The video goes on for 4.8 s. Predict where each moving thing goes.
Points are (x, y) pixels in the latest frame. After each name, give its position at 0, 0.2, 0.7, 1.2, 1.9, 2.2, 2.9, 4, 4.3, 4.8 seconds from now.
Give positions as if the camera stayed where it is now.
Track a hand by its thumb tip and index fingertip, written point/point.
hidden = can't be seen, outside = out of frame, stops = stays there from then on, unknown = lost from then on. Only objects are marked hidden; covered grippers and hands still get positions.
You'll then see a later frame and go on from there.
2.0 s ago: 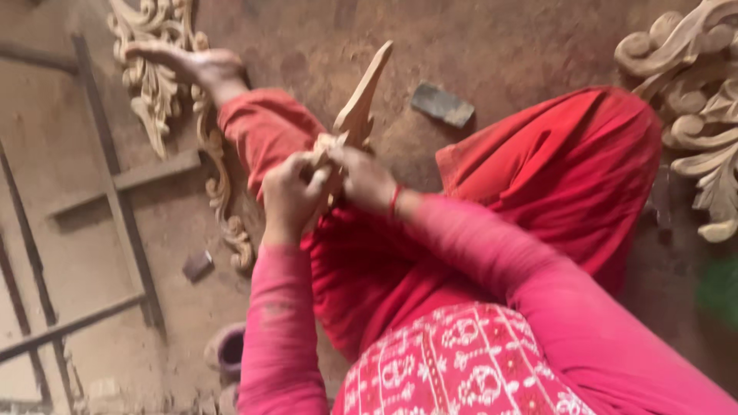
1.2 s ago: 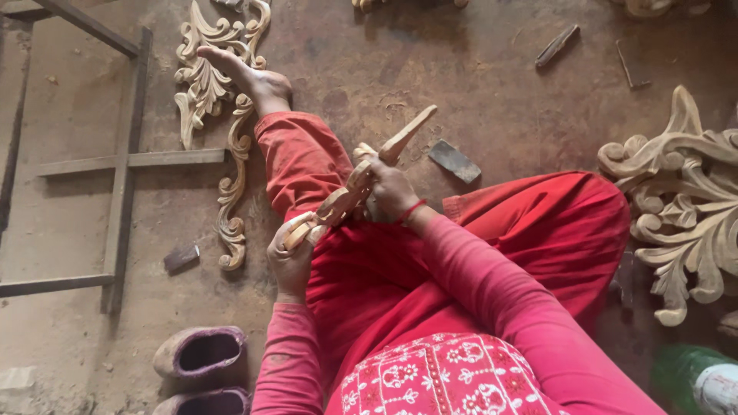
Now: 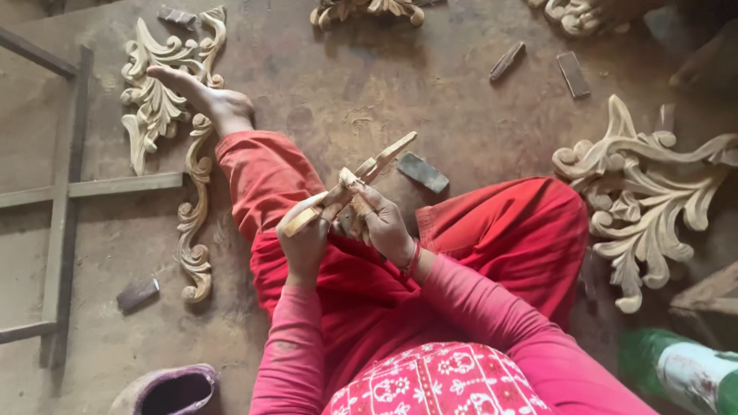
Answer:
carved wooden leaf ornament: (346, 194) (350, 187) (365, 184) (367, 178) (363, 169) (369, 168) (366, 167) (354, 175) (360, 174) (356, 179)
left hand: (323, 212)/(324, 205) (328, 202)/(334, 191) (351, 197)/(351, 181) (352, 192)/(351, 184) (348, 188)/(346, 179) (347, 184)/(344, 173) (346, 179)/(340, 166) (315, 202)/(307, 195) (323, 208)/(314, 204) (330, 208)/(321, 213)
right hand: (357, 191)/(343, 174) (368, 186)/(357, 163) (377, 184)/(368, 156) (361, 198)/(350, 172) (366, 180)/(359, 157) (398, 159)/(388, 128) (381, 144)/(371, 124) (383, 172)/(367, 160) (352, 189)/(341, 172) (353, 191)/(343, 175)

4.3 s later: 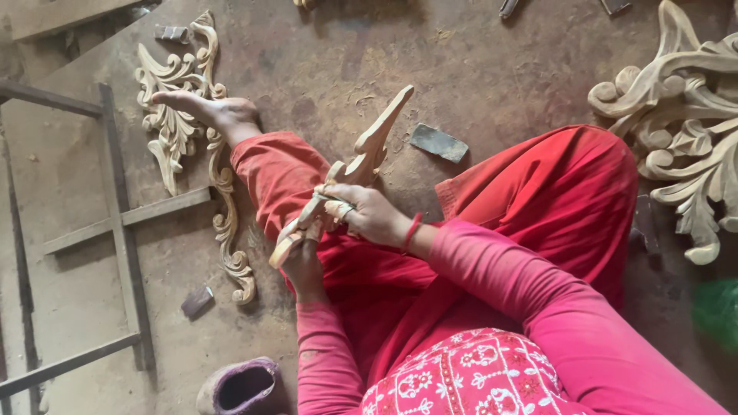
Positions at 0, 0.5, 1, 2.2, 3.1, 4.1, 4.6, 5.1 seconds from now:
carved wooden leaf ornament: (344, 182) (341, 188) (338, 194) (328, 196) (337, 188) (339, 183) (322, 217) (342, 210)
left hand: (315, 222)/(306, 218) (321, 220)/(314, 227) (319, 219)/(311, 214) (312, 197)/(308, 191) (320, 198)/(319, 188) (318, 197)/(314, 192) (296, 181)/(294, 181) (351, 180)/(328, 176)
right hand: (332, 203)/(320, 186) (336, 203)/(325, 187) (339, 187)/(323, 177) (349, 188)/(339, 169) (345, 161)/(346, 150) (360, 162)/(368, 160) (328, 161)/(328, 154) (348, 157)/(349, 170)

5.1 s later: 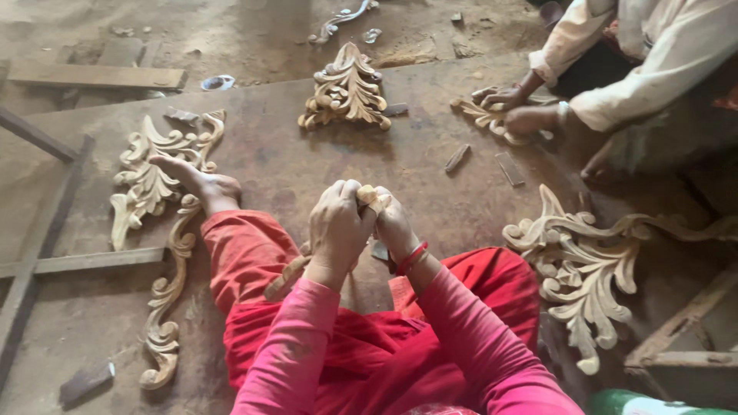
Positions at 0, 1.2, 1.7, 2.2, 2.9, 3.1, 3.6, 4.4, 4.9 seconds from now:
carved wooden leaf ornament: (352, 231) (346, 236) (348, 234) (349, 237) (336, 224) (330, 224) (341, 227) (352, 220) (357, 221)
dark folded sandpaper strip: hidden (387, 248) (357, 207) (364, 211) (368, 254) (345, 223) (352, 212) hidden hidden
left hand: (378, 200)/(360, 194) (365, 194)/(350, 190) (357, 185)/(354, 178) (368, 181)/(362, 173) (339, 168)/(332, 155) (334, 163)/(330, 152) (355, 169)/(348, 157) (369, 170)/(363, 157) (372, 167)/(369, 154)
right hand: (363, 195)/(358, 208) (379, 198)/(369, 197) (353, 202)/(355, 194) (363, 187)/(368, 180) (354, 229)/(351, 229) (346, 221)/(345, 215) (345, 206)/(352, 205) (352, 208)/(356, 209) (357, 204)/(359, 207)

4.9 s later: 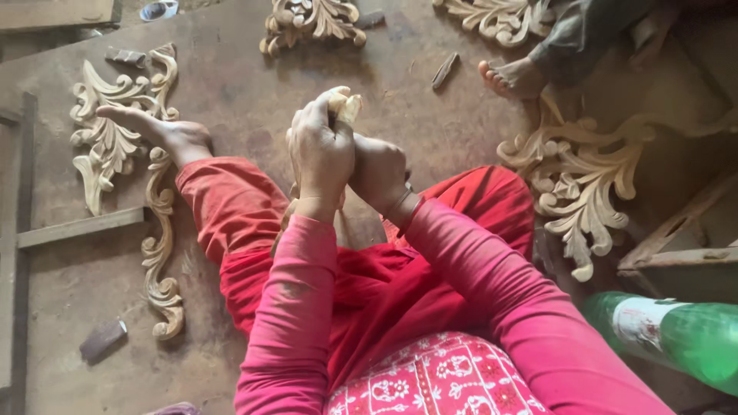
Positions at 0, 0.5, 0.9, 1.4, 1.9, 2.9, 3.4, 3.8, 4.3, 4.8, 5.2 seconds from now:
carved wooden leaf ornament: (344, 167) (342, 163) (344, 163) (338, 167) (343, 167) (312, 174) (316, 181) (329, 168) (338, 160) (339, 168) (338, 172)
dark folded sandpaper strip: hidden hidden (346, 137) (335, 129) (342, 136) (325, 159) (316, 171) hidden hidden hidden (347, 211)
left hand: (350, 101)/(343, 85) (353, 101)/(344, 90) (351, 93)/(345, 82) (341, 82)/(334, 71) (348, 102)/(344, 86) (299, 123)/(294, 111) (298, 114)/(298, 110) (313, 108)/(313, 106) (335, 99)/(328, 101) (333, 103)/(331, 107) (327, 116)/(327, 117)
right hand: (343, 146)/(347, 149) (332, 151)/(337, 153) (328, 139)/(327, 141) (324, 136)/(332, 135) (329, 141)/(335, 145) (307, 181)/(315, 173) (311, 171)/(315, 168) (311, 163)/(315, 163) (320, 156)/(325, 156) (325, 158)/(321, 149) (325, 173)/(318, 155)

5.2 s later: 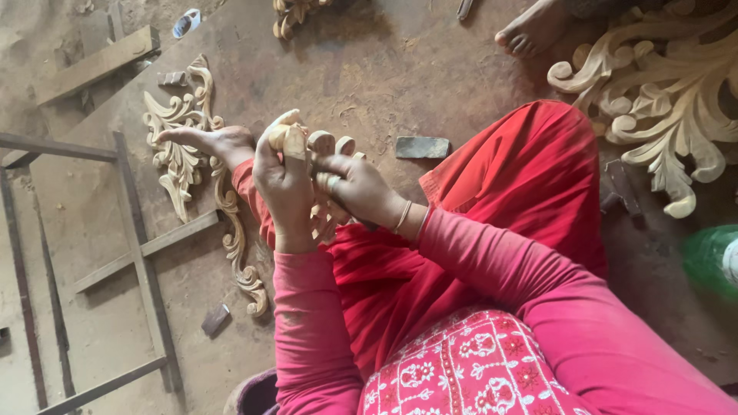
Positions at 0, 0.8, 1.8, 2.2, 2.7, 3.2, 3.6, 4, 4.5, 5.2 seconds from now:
carved wooden leaf ornament: (321, 184) (312, 185) (313, 199) (301, 199) (306, 191) (301, 206) (282, 211) (298, 193) (299, 194) (307, 197)
dark folded sandpaper strip: (352, 211) (339, 211) (329, 200) (325, 196) (334, 224) (331, 245) (351, 210) (310, 221) (330, 228) (335, 225)
left hand: (293, 133)/(297, 132) (279, 147)/(277, 134) (291, 157)/(290, 157) (259, 165)/(263, 156) (242, 196)/(242, 174) (209, 225)/(211, 202) (207, 224)/(210, 214) (253, 213)/(249, 195) (265, 206)/(262, 190) (289, 215)/(287, 201)
right hand: (320, 180)/(313, 161) (312, 190)/(298, 173) (320, 212)/(318, 186) (332, 195)/(321, 185) (318, 200)/(312, 206) (317, 235)/(308, 236) (351, 213)/(340, 204) (305, 234)/(292, 202) (314, 207)/(298, 204) (321, 207)/(308, 217)

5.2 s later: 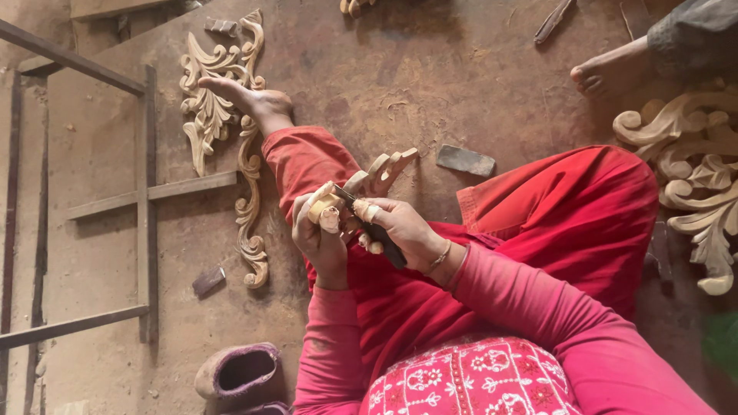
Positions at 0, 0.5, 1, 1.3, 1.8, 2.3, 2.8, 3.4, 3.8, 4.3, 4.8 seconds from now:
carved wooden leaf ornament: (352, 194) (361, 189) (366, 190) (365, 193) (366, 196) (367, 189) (365, 191) (368, 190) (370, 185) (355, 199) (353, 202)
dark folded sandpaper strip: (371, 227) (377, 230) (377, 231) (367, 235) (383, 239) (375, 234) (374, 237) (365, 225) (363, 218) (373, 205) (378, 158)
left hand: (330, 209)/(329, 192) (340, 212)/(339, 191) (345, 216)/(341, 192) (333, 204)/(330, 185) (336, 213)/(332, 187) (343, 212)/(338, 188) (340, 210)/(338, 189) (346, 210)/(340, 189) (350, 210)/(345, 188) (323, 203)/(318, 183) (318, 212)/(316, 193)
right hand: (362, 206)/(345, 212) (364, 207)/(350, 214) (369, 210)/(356, 221) (361, 232)/(348, 238) (378, 221)/(360, 217) (366, 209)/(352, 216) (365, 210)/(350, 216) (362, 212)/(348, 214) (364, 209)/(349, 212) (383, 217)/(375, 200) (371, 184)/(363, 169)

